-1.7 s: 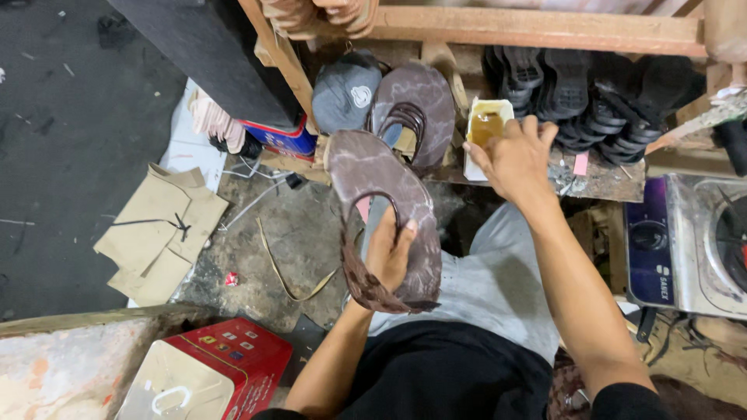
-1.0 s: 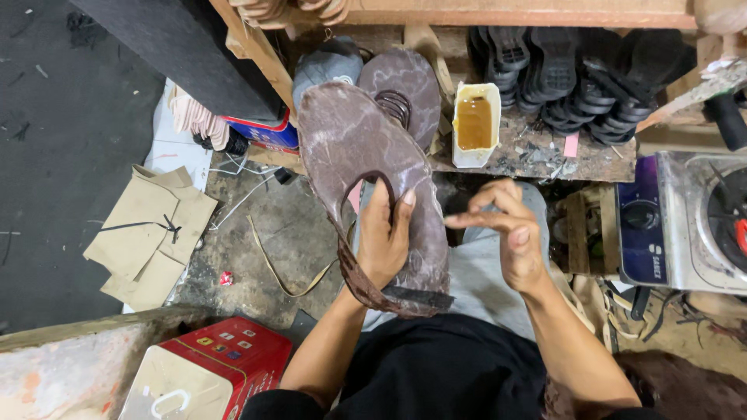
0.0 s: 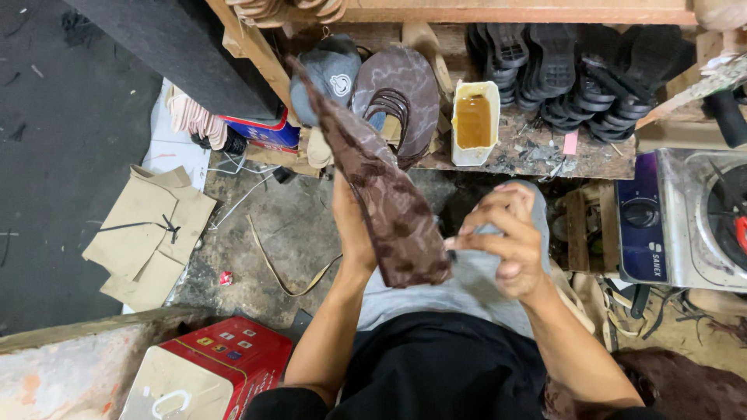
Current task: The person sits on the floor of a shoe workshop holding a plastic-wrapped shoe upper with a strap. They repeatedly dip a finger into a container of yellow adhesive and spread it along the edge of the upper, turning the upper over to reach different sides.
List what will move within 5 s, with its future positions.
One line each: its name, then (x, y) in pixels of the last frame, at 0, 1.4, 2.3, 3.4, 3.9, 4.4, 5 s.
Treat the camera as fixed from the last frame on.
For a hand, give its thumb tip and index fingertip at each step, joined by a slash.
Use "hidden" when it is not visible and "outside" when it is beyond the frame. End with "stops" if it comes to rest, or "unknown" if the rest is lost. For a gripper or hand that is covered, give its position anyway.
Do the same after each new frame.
brown patterned shoe upper with black strap: (385, 201) (423, 146) hidden hidden hidden hidden hidden
left hand: (355, 174)/(370, 162) (437, 184)/(437, 168) (398, 210)/(397, 191) (396, 203)/(396, 186) (377, 164)/(378, 141) (369, 85)/(358, 65) (374, 77)/(374, 67)
right hand: (502, 267)/(447, 231) (495, 234)/(622, 191) outside outside (462, 197)/(497, 156) (464, 210)/(483, 171) (465, 208)/(486, 170)

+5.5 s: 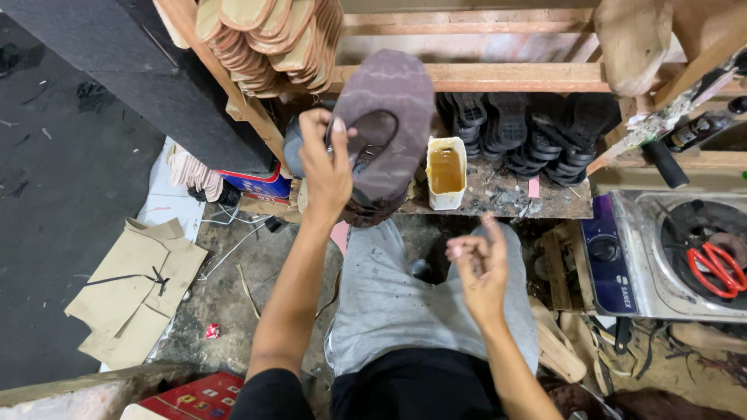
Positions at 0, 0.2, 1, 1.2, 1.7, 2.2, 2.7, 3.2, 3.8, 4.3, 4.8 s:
brown patterned shoe upper with black strap: (389, 111) (467, 181) (447, 353) (441, 338) (385, 246) (345, 221) (338, 271) (352, 303) (402, 304) (338, 315) (377, 324)
left hand: (340, 116)/(333, 114) (389, 200)/(388, 195) (471, 318)/(470, 288) (454, 303)/(456, 286) (418, 282)/(421, 270) (411, 247)/(416, 234) (425, 242)/(429, 224) (412, 234)/(413, 213) (405, 237)/(395, 225) (388, 238)/(384, 219) (384, 242)/(385, 229)
right hand: (454, 241)/(490, 202) (513, 232)/(567, 187) (563, 227)/(547, 181) (443, 200)/(463, 158) (421, 184)/(448, 179) (448, 203)/(462, 196) (500, 259)/(446, 223) (468, 265)/(441, 229) (460, 254)/(435, 219) (448, 191)/(451, 168) (411, 184)/(443, 178)

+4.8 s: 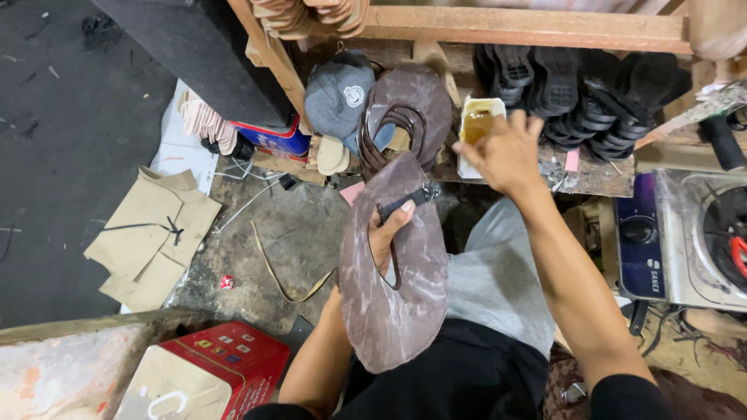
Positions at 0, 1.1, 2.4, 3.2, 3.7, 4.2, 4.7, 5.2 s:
brown patterned shoe upper with black strap: (394, 292) (431, 242) (361, 270) (417, 235) (413, 214) (417, 278) (416, 281) (413, 274)
left hand: (408, 210)/(409, 195) (420, 181)/(428, 189) (391, 200)/(371, 157) (418, 211)/(400, 173) (403, 183)/(377, 159) (425, 215)/(437, 215) (430, 211)/(442, 212) (414, 203)/(429, 201)
right hand: (441, 148)/(475, 144) (543, 238)/(471, 205) (462, 144)/(491, 149) (562, 242)/(471, 216) (511, 244)/(476, 208) (475, 221)/(474, 184) (495, 221)/(467, 196) (489, 222)/(459, 201)

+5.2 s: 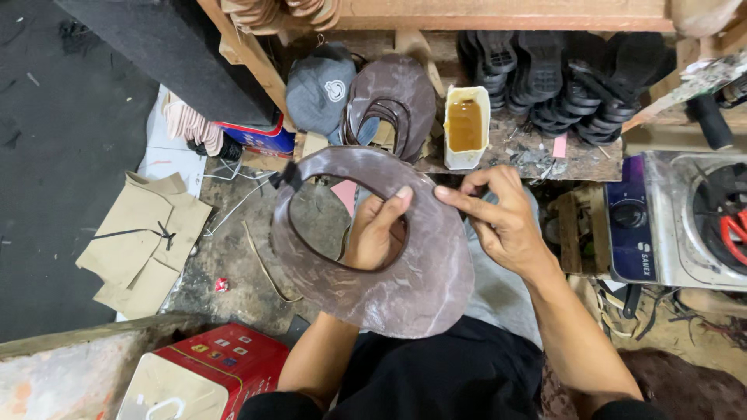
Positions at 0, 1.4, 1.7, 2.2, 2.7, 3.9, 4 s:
brown patterned shoe upper with black strap: (403, 268) (418, 257) (408, 255) (410, 254) (402, 247) stops
left hand: (400, 197)/(415, 194) (429, 231)/(439, 221) (416, 222)/(427, 220) (416, 223)/(426, 214) (400, 224)/(409, 214) (394, 220)/(409, 226) (389, 220)/(402, 224)
right hand: (477, 213)/(445, 193) (533, 194)/(442, 200) (552, 203)/(456, 199) (529, 213)/(446, 194) (460, 216)/(457, 174) (484, 198)/(448, 181) (482, 201)/(446, 182)

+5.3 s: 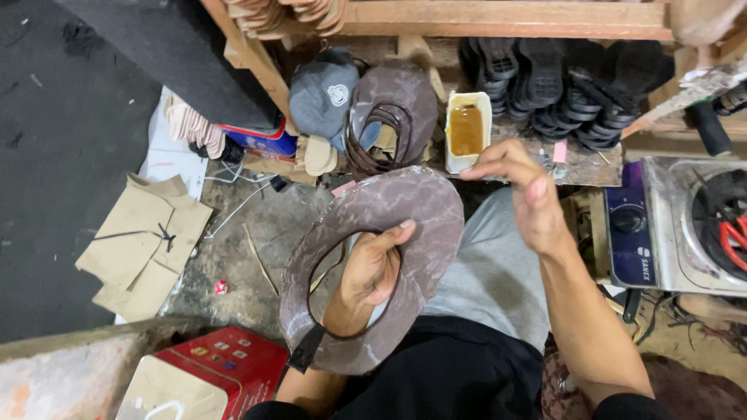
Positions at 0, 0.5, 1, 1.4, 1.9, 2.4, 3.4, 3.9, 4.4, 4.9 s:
brown patterned shoe upper with black strap: (403, 247) (400, 249) (404, 248) (390, 243) (379, 217) (376, 212) (394, 211) (377, 202) (383, 196) (378, 192)
left hand: (402, 225)/(410, 214) (391, 229)/(400, 219) (391, 227)/(404, 222) (379, 219)/(389, 207) (385, 222)/(391, 225) (389, 221)/(396, 221) (414, 219)/(423, 206) (416, 232)/(424, 223) (427, 221)/(428, 210) (415, 210)/(394, 225)
right hand: (541, 184)/(468, 176) (537, 212)/(459, 187) (511, 216)/(450, 170) (509, 223)/(449, 183) (444, 140)/(461, 122) (455, 153)/(467, 156) (448, 206)/(474, 132) (420, 149)/(461, 130) (524, 201)/(454, 183) (506, 248)/(449, 212)

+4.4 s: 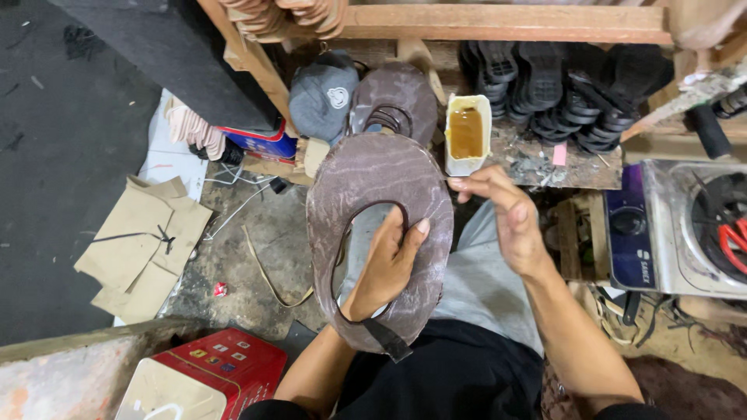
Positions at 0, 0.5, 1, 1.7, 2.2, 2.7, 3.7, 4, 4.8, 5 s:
brown patterned shoe upper with black strap: (383, 198) (378, 194) (353, 183) (359, 181) (381, 194) (369, 182) (364, 176) (396, 208) (339, 187) (357, 191)
left hand: (426, 224)/(428, 213) (414, 213)/(394, 228) (384, 192)/(374, 210) (397, 194)/(383, 212) (429, 228)/(434, 201) (400, 227)/(388, 190) (390, 195)/(372, 168) (375, 190)/(357, 151) (394, 199)/(395, 207) (413, 214)/(412, 207)
right hand: (524, 204)/(454, 186) (506, 251)/(449, 215) (476, 282)/(434, 236) (506, 296)/(447, 245) (485, 178)/(450, 149) (436, 144)/(466, 141) (483, 284)/(440, 239) (503, 290)/(455, 254) (499, 266)/(459, 216) (493, 276)/(447, 222)

